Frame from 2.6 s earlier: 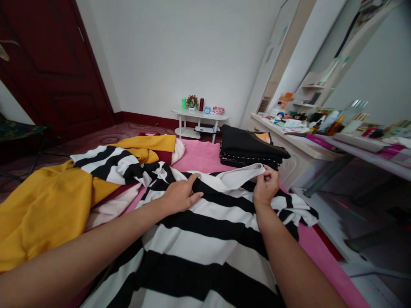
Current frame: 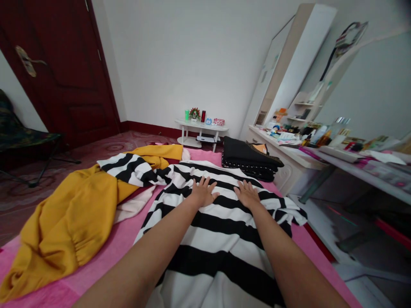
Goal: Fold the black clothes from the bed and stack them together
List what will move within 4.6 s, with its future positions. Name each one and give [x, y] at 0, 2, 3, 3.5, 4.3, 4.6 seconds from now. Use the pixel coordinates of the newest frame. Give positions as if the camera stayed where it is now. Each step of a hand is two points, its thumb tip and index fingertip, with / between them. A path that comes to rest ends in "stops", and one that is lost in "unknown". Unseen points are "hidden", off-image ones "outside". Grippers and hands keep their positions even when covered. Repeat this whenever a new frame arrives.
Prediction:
black and white striped shirt: [217, 222] [208, 262] [212, 244] [215, 242] [218, 239] [216, 237]
left hand: [220, 193]/[216, 182] outside [72, 286]/[101, 280] unknown

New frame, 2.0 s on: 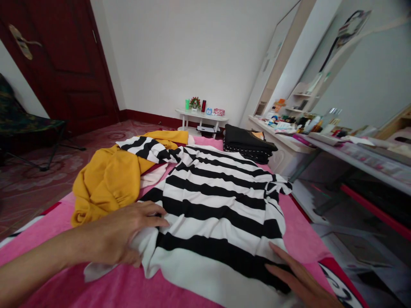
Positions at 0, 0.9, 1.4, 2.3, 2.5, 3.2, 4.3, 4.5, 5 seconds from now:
black and white striped shirt: [217, 208] [220, 195] [221, 198] [222, 201] [219, 202] [224, 200] [214, 195] stops
left hand: [140, 258]/[169, 226] [137, 206]/[151, 207] unknown

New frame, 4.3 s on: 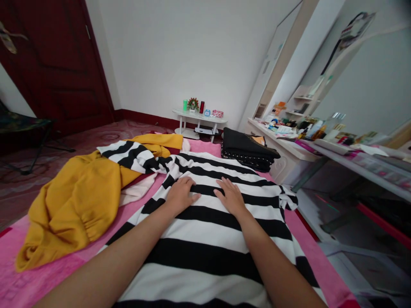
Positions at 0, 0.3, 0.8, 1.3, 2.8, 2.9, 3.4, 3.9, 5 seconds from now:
left hand: [199, 194]/[195, 186] [195, 190]/[191, 191] [191, 164]/[187, 161] [197, 168]/[189, 163] [199, 181]/[204, 173] [200, 182]/[205, 174] [205, 182]/[201, 173] [206, 184]/[206, 175] [203, 184]/[204, 176]

